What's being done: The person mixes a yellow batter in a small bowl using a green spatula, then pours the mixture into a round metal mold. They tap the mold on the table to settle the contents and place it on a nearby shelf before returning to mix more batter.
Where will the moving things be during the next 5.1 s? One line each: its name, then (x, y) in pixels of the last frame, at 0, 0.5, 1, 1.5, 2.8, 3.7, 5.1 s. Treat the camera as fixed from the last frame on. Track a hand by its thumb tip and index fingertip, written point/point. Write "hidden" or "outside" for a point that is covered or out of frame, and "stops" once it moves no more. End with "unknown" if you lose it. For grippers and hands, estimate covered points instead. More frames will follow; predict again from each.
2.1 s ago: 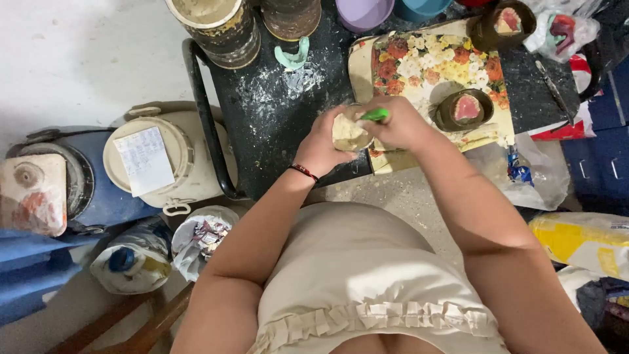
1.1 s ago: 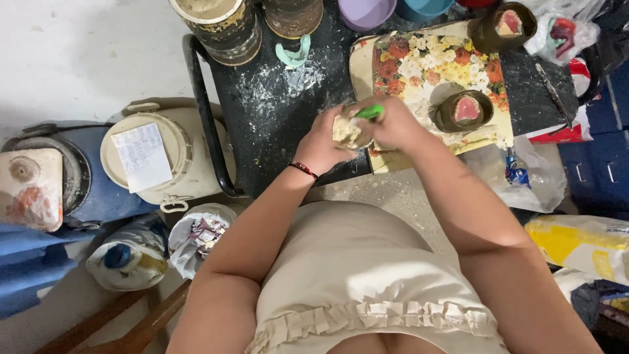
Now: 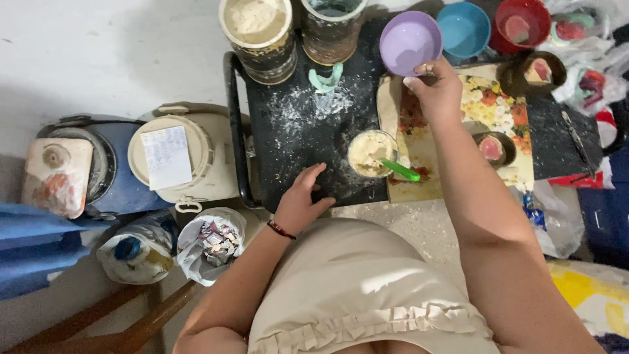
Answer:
purple plastic bowl: (411, 44) (423, 121) (417, 129) (414, 129) (405, 38) stops
left hand: (334, 200)/(325, 164) (358, 204)/(352, 167) (363, 207)/(358, 170) (361, 206)/(357, 169) (338, 197)/(332, 163) (376, 182)/(367, 130) (377, 180)/(368, 134)
right hand: (409, 80)/(418, 75) (432, 158)/(438, 139) (430, 164)/(433, 150) (428, 163)/(433, 152) (402, 65)/(414, 64) (392, 162)/(388, 150) (393, 166)/(388, 157)

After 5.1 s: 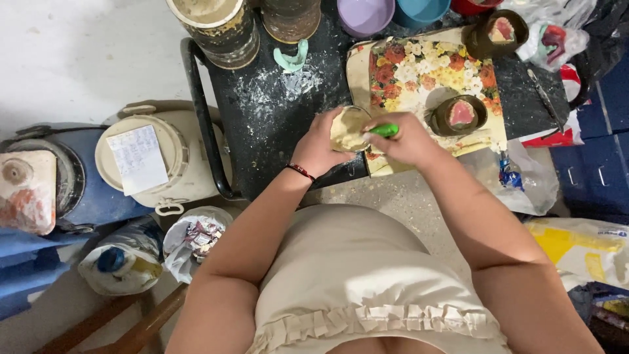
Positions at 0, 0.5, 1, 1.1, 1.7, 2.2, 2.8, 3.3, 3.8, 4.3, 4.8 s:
small metal mixing bowl: (350, 130) (350, 129) (354, 137) (357, 132) (344, 126) (336, 120) (360, 115) (377, 110) (393, 116) (393, 115) (406, 125)
green spatula: (377, 131) (381, 113) (387, 111) (380, 113) (342, 95) (371, 109) (387, 107) (405, 121) (414, 108) (420, 113) (426, 118)
left hand: (354, 155)/(341, 109) (354, 162)/(336, 103) (354, 170)/(333, 107) (326, 145)/(340, 103) (323, 114)/(344, 95) (317, 110)/(329, 87) (330, 100)/(345, 88) (347, 99)/(362, 88) (364, 100)/(382, 95) (365, 100)/(384, 94) (378, 104)/(395, 99)
right hand: (369, 139)/(363, 131) (373, 127)/(373, 108) (389, 117)/(385, 104) (393, 111)/(378, 103) (366, 86)/(358, 89) (399, 113)/(400, 119) (401, 113)/(409, 120) (418, 120)/(433, 126) (431, 108)/(444, 117) (450, 117)/(454, 129) (451, 117)/(453, 132)

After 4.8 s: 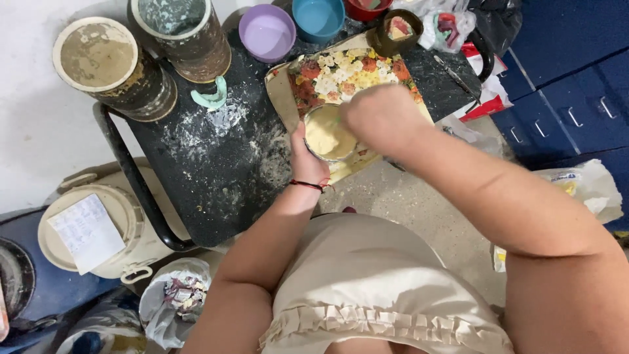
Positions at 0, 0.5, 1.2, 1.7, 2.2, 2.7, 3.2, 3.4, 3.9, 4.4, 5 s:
small metal mixing bowl: (330, 133) (329, 129) (337, 127) (348, 124) (347, 124) (347, 121) (345, 120) (343, 121) (331, 117) (341, 132) (358, 139)
green spatula: (341, 123) hidden hidden hidden (390, 111) (421, 125) (400, 141) (413, 121) (371, 142) (373, 143) (363, 113)
left hand: (299, 119)/(316, 111) (299, 121)/(313, 110) (309, 116)/(324, 107) (317, 113)/(332, 106) (312, 109)/(333, 102) (314, 104)/(336, 100) (314, 102)/(336, 100) (312, 101)/(339, 100) (293, 100)/(320, 97) (303, 104)/(337, 110) (342, 124)/(352, 109)
right hand: (362, 117)/(368, 129) (378, 128)/(378, 143) (380, 124)/(381, 139) (395, 119)/(401, 131) (408, 115)/(408, 102) (440, 123)/(432, 123) (414, 141)/(412, 146) (427, 137)/(425, 129) (383, 153)/(377, 138) (377, 146)/(365, 134) (388, 107)/(395, 101)

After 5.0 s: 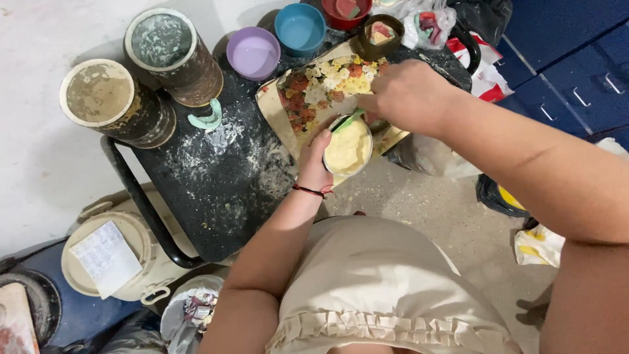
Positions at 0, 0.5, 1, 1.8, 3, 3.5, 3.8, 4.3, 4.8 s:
small metal mixing bowl: (347, 146) (341, 139) (340, 137) (339, 127) (364, 118) (365, 121) (352, 116) (336, 119) (340, 118)
green spatula: (348, 120) (362, 123) (357, 124) (353, 136) (393, 116) (381, 100) (364, 95) (369, 108) (408, 111)
left hand: (329, 132)/(339, 116) (318, 122)/(326, 116) (313, 128)/(324, 116) (313, 118)/(326, 109) (339, 113)/(350, 100) (337, 115)/(348, 103) (326, 110)/(341, 100) (306, 111)/(322, 103) (307, 110)/(328, 101)
right hand: (371, 112)/(377, 105) (390, 128)/(407, 131) (375, 122)/(387, 131) (381, 125)/(381, 141) (411, 110)/(426, 117) (397, 92)/(405, 99) (386, 82)/(393, 95) (379, 104)/(380, 103) (427, 105)/(419, 107)

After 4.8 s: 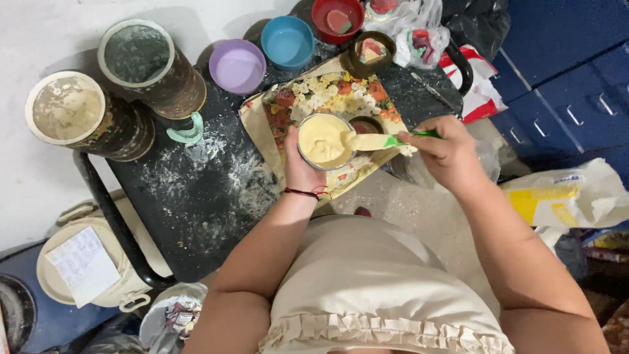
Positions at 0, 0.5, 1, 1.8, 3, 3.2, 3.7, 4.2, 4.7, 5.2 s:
small metal mixing bowl: (325, 141) (343, 137) (375, 147) (353, 127) (348, 122) (356, 123) stops
green spatula: (393, 141) (396, 141) (362, 138) (386, 124) (385, 108) (384, 112) (383, 125) (405, 109) (383, 118) (376, 121)
left hand: (291, 132)/(313, 121) (311, 129)/(325, 119) (340, 125)/(361, 117) (330, 120)/(323, 114) (315, 118)/(325, 104) (321, 114)/(336, 102) (327, 117)/(342, 107) (321, 119)/(338, 107) (328, 120)/(323, 112) (331, 117)/(328, 103)
right hand: (413, 135)/(404, 138) (411, 140)/(410, 141) (370, 123)/(372, 122) (406, 132)/(418, 137) (409, 104)/(399, 96) (401, 112)/(391, 107) (403, 125)/(400, 122) (431, 107)/(421, 100) (407, 123)/(417, 126) (395, 118)/(396, 121)

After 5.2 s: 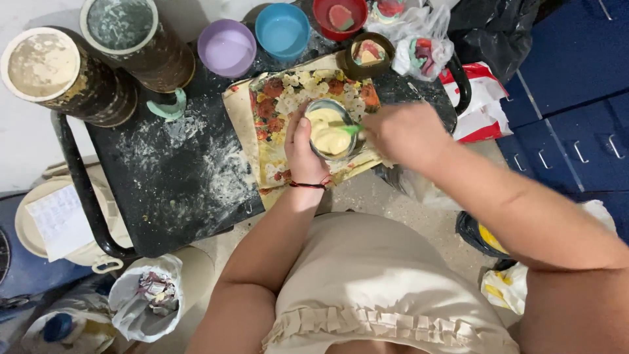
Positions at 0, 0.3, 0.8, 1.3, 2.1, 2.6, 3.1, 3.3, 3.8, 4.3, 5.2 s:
small metal mixing bowl: (329, 129) (322, 127) (305, 129) (299, 129) (310, 126) (287, 127) (295, 126) (316, 132) (315, 129) (303, 121) (325, 132)
green spatula: (350, 129) (345, 150) (377, 122) (368, 138) (332, 149) (371, 130) (376, 134) (345, 131) (338, 146) (356, 136) (344, 132)
left hand: (305, 117)/(307, 101) (292, 117)/(299, 104) (271, 123)/(293, 110) (258, 125)/(281, 113) (284, 121)/(289, 108) (252, 125)/(280, 117) (259, 125)/(281, 114) (284, 122)/(296, 108) (289, 115)/(293, 102) (270, 120)/(290, 106) (292, 120)/(310, 107)
right hand: (369, 129)/(371, 131) (358, 154)/(360, 154) (390, 128)/(387, 129) (376, 145)/(378, 136) (342, 151)/(347, 159) (378, 135)/(379, 130) (381, 141)/(383, 130) (360, 139)/(357, 126) (346, 155)/(351, 157) (371, 146)/(365, 144) (360, 143)/(357, 130)

